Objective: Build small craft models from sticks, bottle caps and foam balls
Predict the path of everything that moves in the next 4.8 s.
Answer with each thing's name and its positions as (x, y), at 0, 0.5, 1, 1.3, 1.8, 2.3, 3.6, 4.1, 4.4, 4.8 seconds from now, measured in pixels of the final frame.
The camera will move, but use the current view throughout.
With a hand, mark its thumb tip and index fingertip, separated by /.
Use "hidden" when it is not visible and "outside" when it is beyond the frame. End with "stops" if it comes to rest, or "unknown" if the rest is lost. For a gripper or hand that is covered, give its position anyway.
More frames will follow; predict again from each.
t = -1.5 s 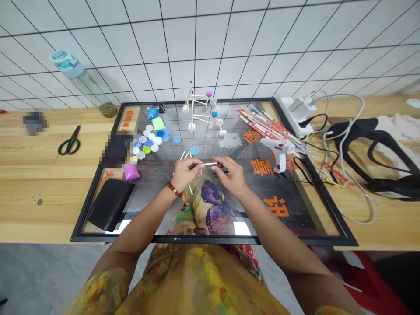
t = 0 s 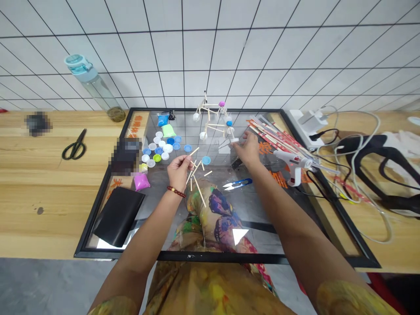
short wooden stick: (194, 152) (194, 152) (197, 153) (201, 156) (216, 149) (218, 138) stops
left hand: (192, 155)/(190, 159) (192, 155)/(190, 159) (194, 156)/(192, 159) (198, 158)/(196, 160) (200, 148)/(198, 150) (215, 134)/(211, 137) (213, 132)/(211, 131) (217, 136)/(215, 133) stops
right hand: (233, 143)/(242, 133) (231, 139)/(238, 130) (237, 131)/(241, 125) (225, 154)/(223, 147) (223, 154)/(221, 155) (222, 144)/(219, 146) (223, 141)/(221, 142) stops

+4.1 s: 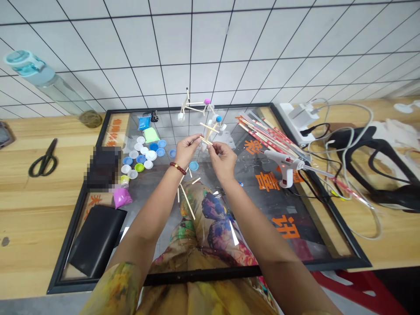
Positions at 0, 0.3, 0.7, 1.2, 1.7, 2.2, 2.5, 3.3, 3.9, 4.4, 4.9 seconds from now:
stick bicycle model with blue seat: (211, 130) (210, 131) (210, 132) (210, 132) (210, 132) (209, 132) (207, 130) (202, 119) (202, 124) stops
short wooden stick: (206, 141) (206, 142) (208, 143) (206, 142) (208, 142) (207, 144) (205, 147) (205, 174) (201, 186) (199, 191) (197, 190)
left hand: (204, 139)/(201, 136) (204, 138)/(202, 137) (205, 140)/(202, 138) (204, 143)/(202, 137) (204, 143)/(202, 138) (205, 145)/(203, 138) (198, 141)/(199, 138) (183, 126)/(183, 123) (181, 177)/(177, 163) (172, 179)/(169, 167) (193, 187)/(192, 180)
right hand: (210, 145)/(209, 147) (209, 146)/(210, 146) (211, 146)/(211, 146) (211, 146)/(211, 146) (212, 146)/(213, 142) (214, 145)/(212, 145) (214, 148)/(212, 150) (214, 174)/(211, 176) (211, 187)/(210, 188) (206, 194)/(206, 195) (202, 200)/(200, 201)

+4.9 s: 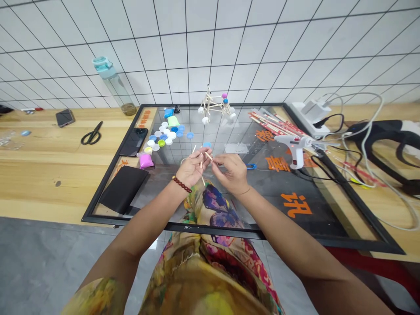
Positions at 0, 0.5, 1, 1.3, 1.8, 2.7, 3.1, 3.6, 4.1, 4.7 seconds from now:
short wooden stick: (209, 157) (206, 159) (176, 145) (180, 148) (183, 147) (204, 163) (205, 164) (206, 159) (207, 159) (202, 154)
short wooden stick: (192, 166) (192, 166) (192, 166) (192, 172) (197, 169) (207, 162) (207, 164) (209, 159) (209, 159) (211, 149)
left hand: (205, 156)/(206, 149) (206, 154)/(205, 143) (174, 140)/(173, 138) (179, 140)/(178, 137) (183, 139)/(183, 138) (211, 157)/(211, 160) (210, 158)/(211, 158) (212, 157)/(214, 159) (214, 156)/(212, 158) (211, 154)/(208, 151)
right hand: (213, 163)/(211, 164) (209, 168)/(205, 168) (199, 168)/(194, 168) (197, 168)/(195, 170) (191, 178)/(189, 181) (210, 156)/(200, 155) (206, 171)/(199, 154) (206, 166)/(202, 151) (206, 167)/(202, 150) (208, 155)/(211, 154)

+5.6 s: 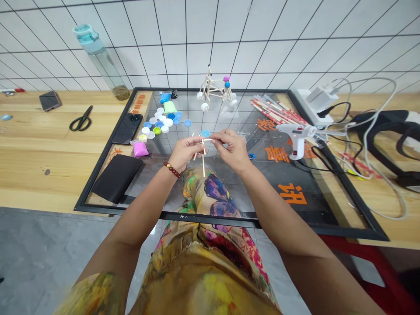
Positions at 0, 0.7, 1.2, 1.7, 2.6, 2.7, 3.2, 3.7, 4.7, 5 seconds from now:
short wooden stick: (203, 147) (202, 140) (206, 140) (201, 140) (201, 143) (201, 143) (188, 144) hidden hidden hidden
short wooden stick: (207, 139) (198, 127) (200, 126) (195, 127) (197, 130) (197, 129) (193, 131) (196, 139) hidden hidden
short wooden stick: hidden hidden hidden hidden (209, 143) (210, 143) (211, 156) (210, 155) (220, 151) (216, 150)
left hand: (209, 146)/(208, 142) (201, 132)/(199, 137) (201, 131)/(200, 134) (197, 131)/(195, 135) (196, 134)/(197, 138) (196, 134)/(197, 139) (190, 135)/(190, 138) (192, 142)/(193, 145) (205, 152)/(209, 142) (214, 160)/(220, 155)
right hand: (212, 140)/(207, 140) (210, 138)/(213, 134) (195, 153)/(202, 153) (203, 140)/(210, 143) (211, 135)/(216, 136) (210, 135)/(216, 137) (205, 151)/(207, 153) (208, 149)/(206, 148) (225, 154)/(225, 152) (227, 153)/(225, 152)

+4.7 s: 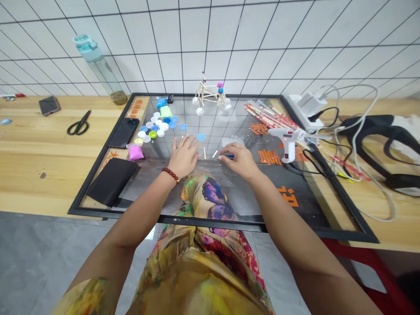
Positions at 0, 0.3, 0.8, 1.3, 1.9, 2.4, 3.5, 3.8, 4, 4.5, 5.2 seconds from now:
blue bottle cap: (183, 127) (183, 127) (183, 127) (183, 127) (184, 127) (222, 148) (219, 150) (222, 155) (224, 156) (232, 149) (235, 145)
blue bottle cap: (173, 125) (173, 125) (173, 125) hidden hidden (218, 142) (217, 148) (219, 152) (220, 153) (229, 147) (234, 144)
left hand: (200, 155)/(204, 146) (209, 163)/(215, 158) (184, 147)/(187, 144) (173, 129)/(175, 130) (183, 130)/(187, 126) (223, 144)/(224, 147) (221, 150)/(222, 157) (221, 154)/(225, 157) (221, 154)/(226, 155) (183, 134)/(188, 135) (196, 163)/(185, 143)
right hand: (220, 157)/(220, 155) (221, 156)/(219, 155) (221, 155)/(219, 156) (219, 155)/(219, 156) (219, 156)/(219, 156) (224, 155)/(223, 141) (221, 156)/(217, 147) (222, 158)/(225, 154) (223, 161)/(227, 157) (229, 152)/(234, 151) (235, 147)/(240, 148)

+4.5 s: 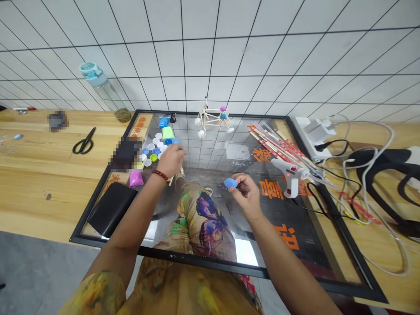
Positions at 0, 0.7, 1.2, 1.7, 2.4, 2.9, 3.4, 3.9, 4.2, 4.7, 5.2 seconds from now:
blue thread snips: (229, 187) (229, 187) (229, 187) (244, 192) hidden hidden (180, 172) stops
blue bottle cap: (232, 183) (236, 180) (268, 176) (193, 178) (187, 172) (187, 170) (200, 173) (211, 173) (212, 172) (213, 172) (208, 176)
blue bottle cap: (229, 183) (234, 181) (266, 177) (193, 180) hidden hidden (197, 175) (206, 174) (198, 171) (201, 172) (204, 178)
left hand: (184, 158)/(189, 157) (196, 190)/(186, 168) (236, 170)/(234, 156) (199, 172)/(198, 168) (184, 167)/(185, 163) (185, 165)/(185, 163) (206, 177)/(201, 167) (213, 176)/(209, 169) (207, 171)/(201, 164) (207, 173)/(205, 166) (210, 180)/(211, 174)
right hand: (229, 186)/(234, 186) (235, 183)/(240, 183) (264, 177)/(269, 179) (247, 198)/(242, 183) (239, 195)/(259, 183) (258, 218)/(277, 204) (237, 198)/(243, 206) (210, 177)/(210, 168) (212, 176)/(213, 166) (214, 177)/(210, 168) (208, 180)/(208, 177)

